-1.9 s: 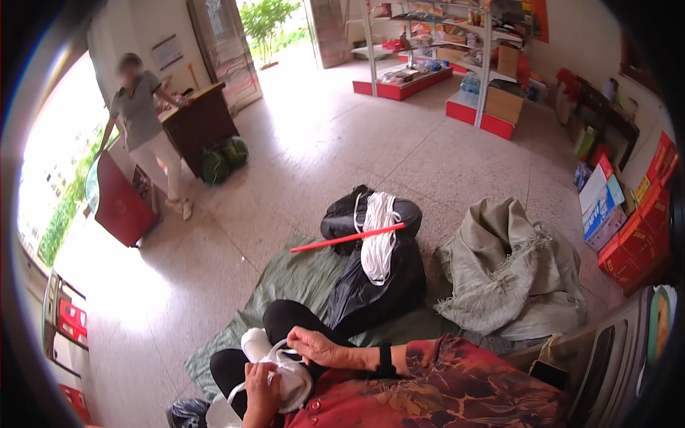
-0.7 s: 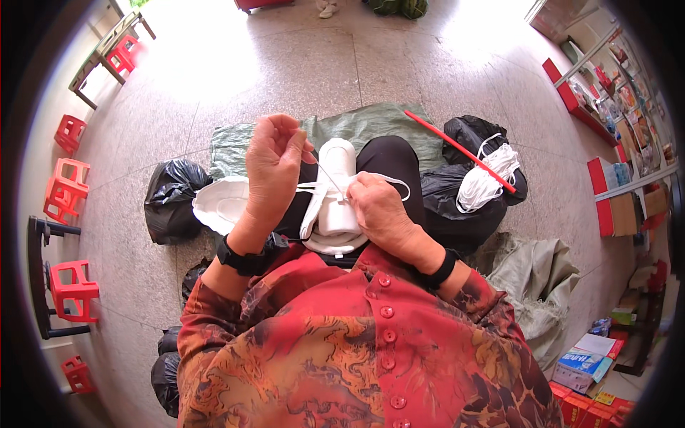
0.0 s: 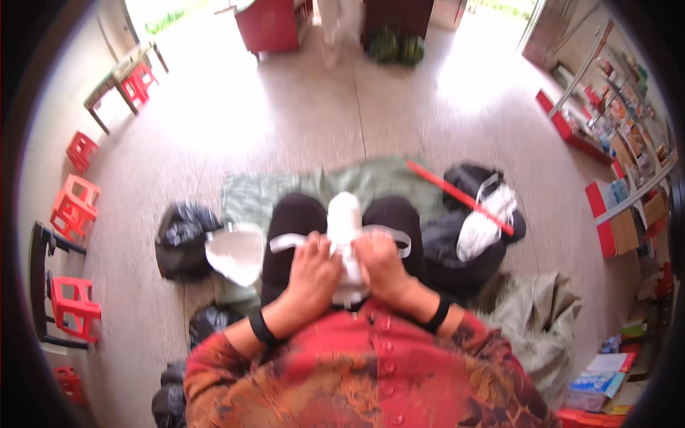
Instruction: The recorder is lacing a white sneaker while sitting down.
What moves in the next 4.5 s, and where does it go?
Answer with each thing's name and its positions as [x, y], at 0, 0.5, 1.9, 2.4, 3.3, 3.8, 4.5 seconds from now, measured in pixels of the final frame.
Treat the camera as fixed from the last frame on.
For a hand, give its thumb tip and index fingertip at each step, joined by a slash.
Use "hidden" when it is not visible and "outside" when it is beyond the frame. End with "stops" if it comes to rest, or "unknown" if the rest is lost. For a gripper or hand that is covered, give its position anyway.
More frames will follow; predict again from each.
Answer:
white sneaker: [346, 246] [344, 247] [345, 253] [348, 260] [343, 261] [344, 246] [345, 247]
white shoelace: [342, 244] [342, 246] [347, 245] [357, 255] [358, 252] [350, 247] [361, 254]
left hand: [338, 270]/[335, 259] [343, 261]/[339, 257] [286, 243]/[281, 241] [336, 253]/[330, 252] [344, 245]/[337, 243] [324, 211]/[324, 210] [363, 238]/[356, 247]
right hand: [360, 256]/[356, 248] [354, 259]/[354, 248] [442, 215]/[441, 232] [494, 235]/[487, 243] [451, 276]/[454, 281] [332, 282]/[333, 258] [268, 283]/[272, 275]

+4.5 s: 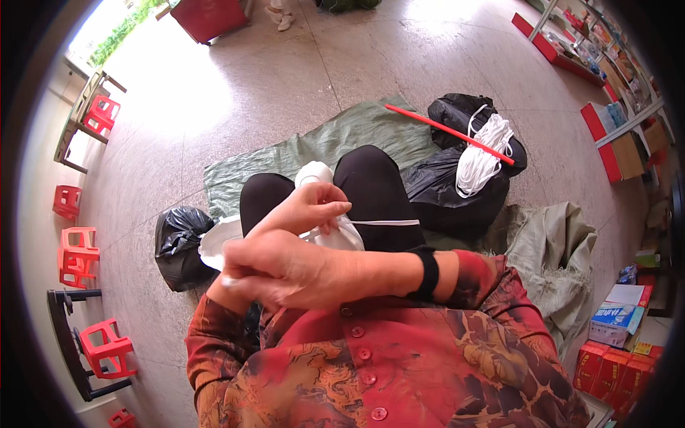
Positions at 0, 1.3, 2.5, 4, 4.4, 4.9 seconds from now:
white shoelace: [342, 221] [324, 221] stops
left hand: [345, 198]/[341, 210] [319, 248]/[321, 237] [307, 247]/[305, 236] [269, 238]/[272, 239] [301, 235]/[303, 231] [301, 233]/[302, 229]
right hand: [239, 286]/[244, 274] [348, 221]/[349, 216] [355, 216]/[359, 213] [359, 221]/[359, 219] [358, 218]/[358, 216] [353, 220]/[352, 217]

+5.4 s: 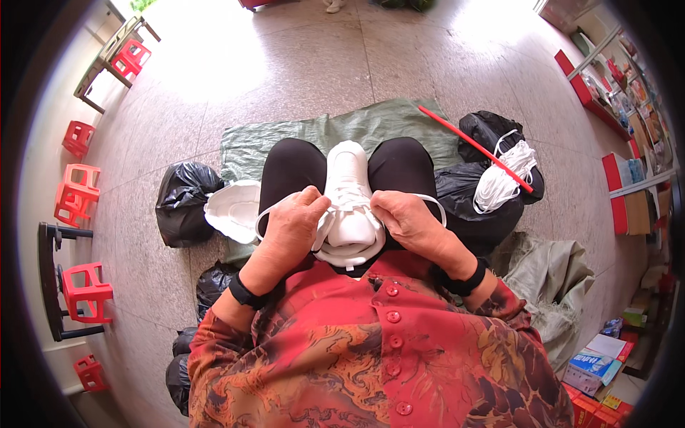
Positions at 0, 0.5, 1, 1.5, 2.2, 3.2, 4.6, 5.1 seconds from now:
white shoelace: [349, 200] [350, 204] [345, 193] [358, 193] [349, 207] [376, 206] [358, 202] [372, 198]
left hand: [320, 210]/[326, 206] [338, 224]/[330, 211] [326, 208]/[327, 198] [344, 218]/[348, 209] [343, 196]/[342, 174] [338, 196]/[333, 200] [378, 196]/[383, 186] [317, 167]/[315, 194]
right hand: [375, 209]/[375, 209] [370, 220]/[378, 200] [374, 204]/[373, 201] [379, 213]/[374, 207] [344, 185]/[345, 187] [536, 197]/[528, 191] [402, 242]/[407, 271] [532, 139]/[529, 134]

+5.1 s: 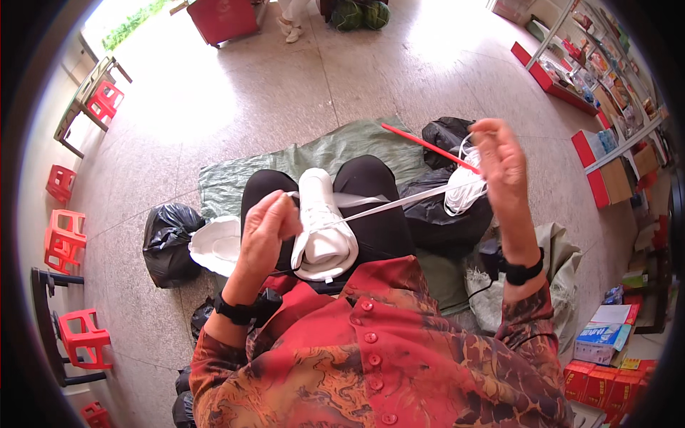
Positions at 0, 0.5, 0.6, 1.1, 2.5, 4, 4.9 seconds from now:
white shoelace: [335, 216] [322, 222] [323, 221] [326, 218] [320, 218] [323, 218] [317, 223]
left hand: [284, 196]/[285, 221] [169, 214]/[177, 230] [182, 214]/[188, 229] [290, 239]/[293, 236] [297, 233]/[295, 234] [314, 251]/[313, 240] [309, 221]/[307, 203]
right hand: [478, 134]/[475, 131] [370, 218]/[363, 214] [354, 225]/[352, 224] [346, 224]/[349, 224] [346, 226]/[351, 228] [345, 236]/[341, 228] [312, 218]/[315, 214]

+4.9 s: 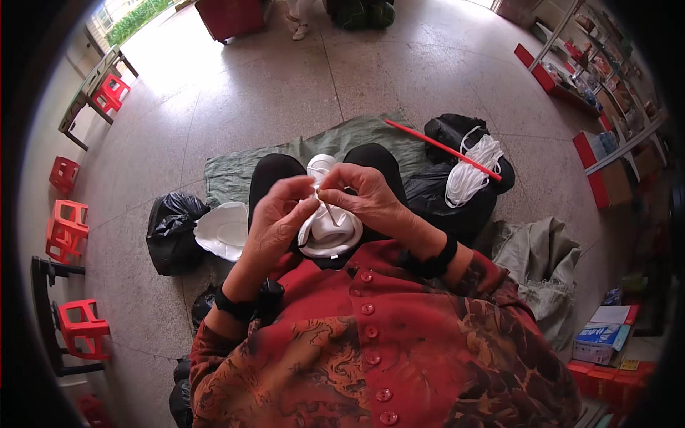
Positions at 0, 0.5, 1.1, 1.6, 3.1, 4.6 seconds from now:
white sneaker: [327, 216] [327, 216] [330, 210] [330, 208] [357, 219] [328, 209]
white shoelace: [324, 203] [334, 211] [343, 212] [343, 210] [351, 203] [327, 209]
left hand: [317, 200]/[316, 184] [309, 212]/[308, 199] [321, 211]/[307, 220] [315, 209]/[310, 208] [321, 209]/[322, 220] [301, 227]/[304, 224]
right hand: [320, 198]/[322, 196] [385, 201]/[398, 226] [389, 205]/[407, 228] [463, 203]/[469, 220] [347, 186]/[357, 189] [354, 216]/[352, 215]

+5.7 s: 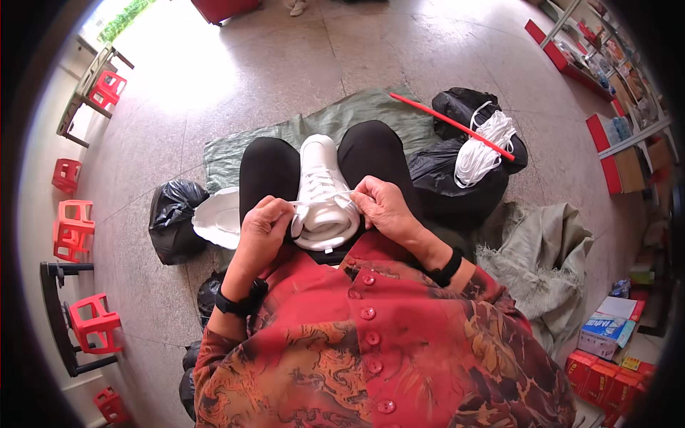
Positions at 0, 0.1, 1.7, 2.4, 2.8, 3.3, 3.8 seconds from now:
left hand: [290, 212]/[291, 215] [289, 211]/[290, 214] [153, 179]/[208, 122] [190, 148]/[232, 118] [232, 116]/[241, 102] [313, 224]/[312, 209] [311, 222]/[312, 212]
right hand: [352, 194]/[355, 201] [352, 196]/[355, 201] [459, 94]/[421, 67] [428, 88]/[408, 72] [391, 148]/[384, 123] [345, 216]/[350, 205] [354, 210]/[345, 194]

